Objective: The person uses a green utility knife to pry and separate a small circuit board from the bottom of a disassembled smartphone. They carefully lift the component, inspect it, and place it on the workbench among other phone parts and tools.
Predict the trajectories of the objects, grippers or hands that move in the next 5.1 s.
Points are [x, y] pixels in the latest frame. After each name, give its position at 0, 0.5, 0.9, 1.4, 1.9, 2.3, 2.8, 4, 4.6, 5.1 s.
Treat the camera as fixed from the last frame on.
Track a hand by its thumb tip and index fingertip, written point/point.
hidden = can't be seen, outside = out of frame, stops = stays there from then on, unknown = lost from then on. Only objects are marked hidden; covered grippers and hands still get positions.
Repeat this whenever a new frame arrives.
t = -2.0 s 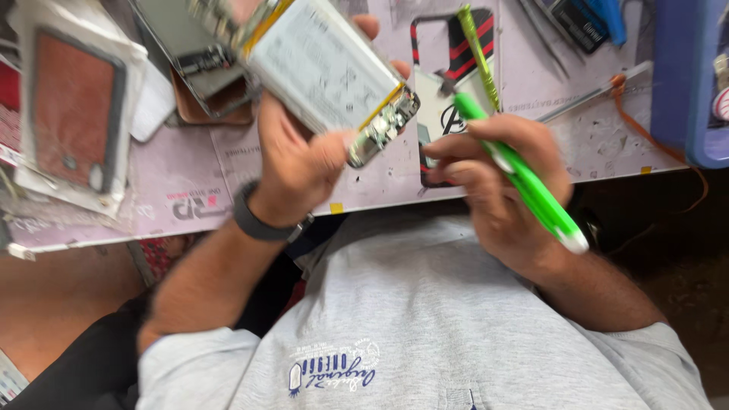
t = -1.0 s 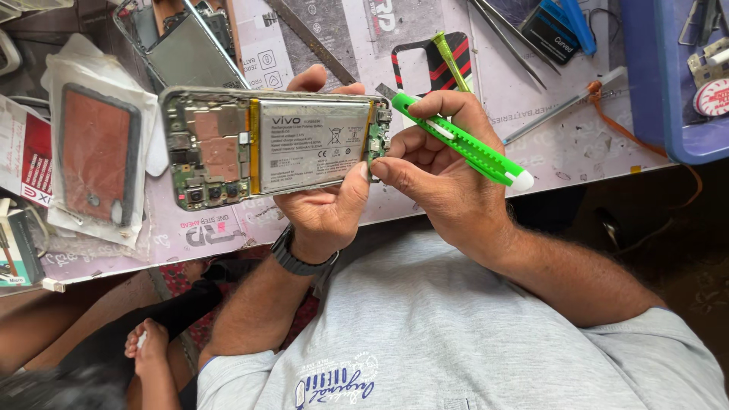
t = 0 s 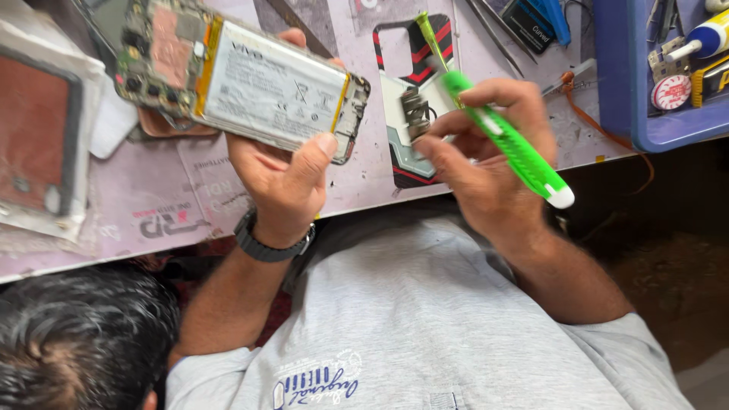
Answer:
opened Vivo smartphone with exposed battery: [241, 75] [236, 80] [234, 88] [284, 87] [303, 69] [320, 66] stops
green utility knife: [505, 137] [447, 145] [454, 117] [441, 81] [438, 43] stops
small green circuit board: [416, 116] [379, 130] [357, 146] [357, 146] [351, 134] [346, 130] [300, 167] [275, 178] [288, 176] [284, 173]
left hand: [328, 140]/[258, 46] [304, 133]/[262, 53] [293, 134]/[280, 58] [275, 62]/[282, 85] [274, 47]/[273, 61] [295, 58]/[265, 59] [322, 171]/[331, 147] [328, 173]/[316, 160] [334, 167]/[323, 157] [329, 175]/[320, 159]
right hand: [424, 136]/[464, 104] [400, 129]/[429, 110] [441, 94]/[443, 78] [469, 41]/[429, 30] [371, 136]/[388, 119] [370, 129]/[397, 114] [346, 161]/[365, 134] [347, 188]/[360, 155] [389, 209]/[403, 179] [350, 172]/[350, 154]

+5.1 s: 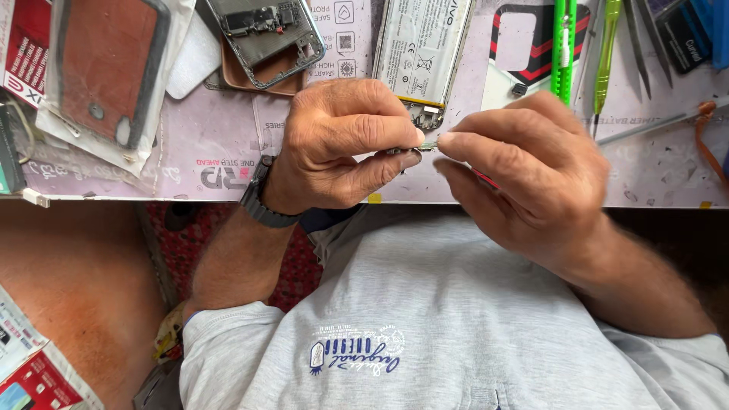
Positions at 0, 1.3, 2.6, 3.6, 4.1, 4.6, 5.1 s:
small green circuit board: [406, 149] [409, 131] [414, 139] [362, 128] [348, 124] [364, 142] [376, 141]
left hand: [416, 159]/[415, 140] [407, 148]/[406, 128] [412, 163]/[414, 118] [375, 137]/[371, 123] [368, 126]/[365, 118] [381, 149]/[373, 138] [389, 151]/[380, 141]
right hand: [439, 160]/[453, 142] [425, 147]/[438, 131] [446, 156]/[445, 146] [517, 98]/[536, 91] [576, 62]/[571, 48] [428, 164]/[446, 135] [419, 137]/[431, 128]

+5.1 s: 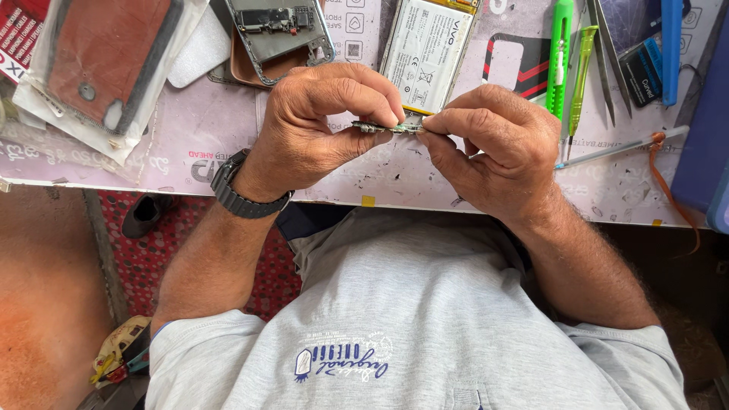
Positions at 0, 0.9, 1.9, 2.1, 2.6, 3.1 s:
small green circuit board: [390, 128] [394, 125] [370, 77] [367, 76] [375, 82] [375, 88]
left hand: [394, 142]/[389, 130] [395, 135]/[393, 122] [376, 100]/[380, 80] [373, 101]/[377, 76] [383, 103]/[378, 82] [381, 113]/[382, 68]
right hand: [419, 133]/[434, 124] [422, 132]/[436, 128] [612, 69]/[634, 67] [656, 66]/[682, 64] [603, 55]/[614, 52] outside

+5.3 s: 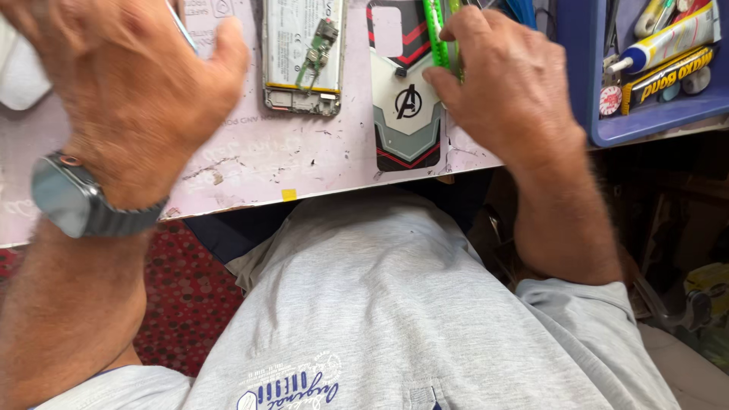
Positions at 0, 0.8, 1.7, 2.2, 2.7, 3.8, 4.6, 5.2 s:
small green circuit board: [318, 50] [318, 50] [329, 64] [333, 113] [324, 113] [323, 122] [317, 131] [317, 137]
right hand: [431, 66]/[455, 34] [423, 85]/[431, 72] [345, 58]/[346, 50] [345, 121]/[349, 95] [347, 129]/[352, 94] [344, 128]/[343, 108] [333, 140]/[335, 117] [333, 143]/[334, 124]

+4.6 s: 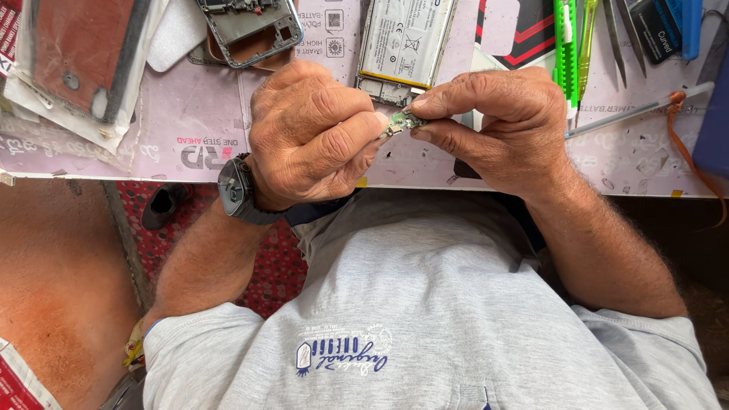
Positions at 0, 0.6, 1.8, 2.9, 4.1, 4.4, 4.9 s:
left hand: [388, 131]/[380, 122] [389, 134]/[375, 124] [392, 132]/[379, 120] [395, 139]/[376, 121] [392, 140]/[372, 126] [391, 144]/[376, 130] [387, 154]/[373, 119]
right hand: [416, 133]/[422, 109] [415, 135]/[420, 116] [416, 120]/[431, 104] [415, 128]/[423, 108] [414, 131]/[422, 113] [418, 139]/[425, 111] [433, 124]/[444, 97]

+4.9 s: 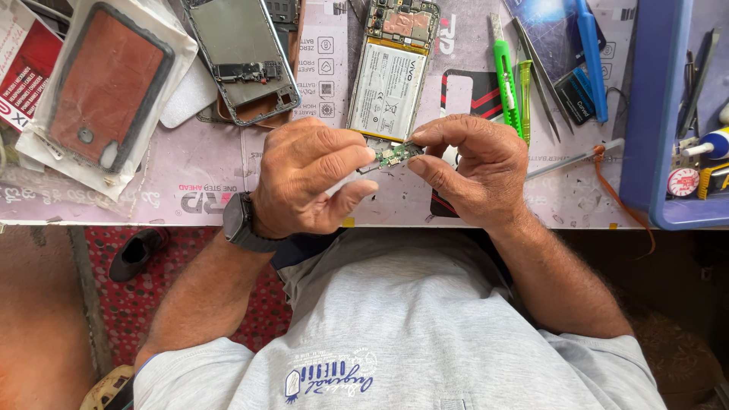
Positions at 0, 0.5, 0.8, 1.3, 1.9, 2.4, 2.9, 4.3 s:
small green circuit board: [392, 155] [390, 156] [390, 159] [388, 159] [406, 133] [386, 109] stops
left hand: [379, 185]/[368, 157] [369, 165]/[373, 150] [373, 169]/[377, 149] [375, 171]/[373, 150] [360, 146]/[358, 136] [351, 131]/[358, 121] [368, 134]/[346, 125] [289, 31]/[241, 45]
right hand: [413, 164]/[421, 143] [406, 163]/[413, 154] [404, 163]/[413, 159] [413, 155]/[419, 141] [431, 123]/[439, 111] [444, 102]/[447, 96] [514, 76]/[440, 101] [415, 80]/[421, 54]

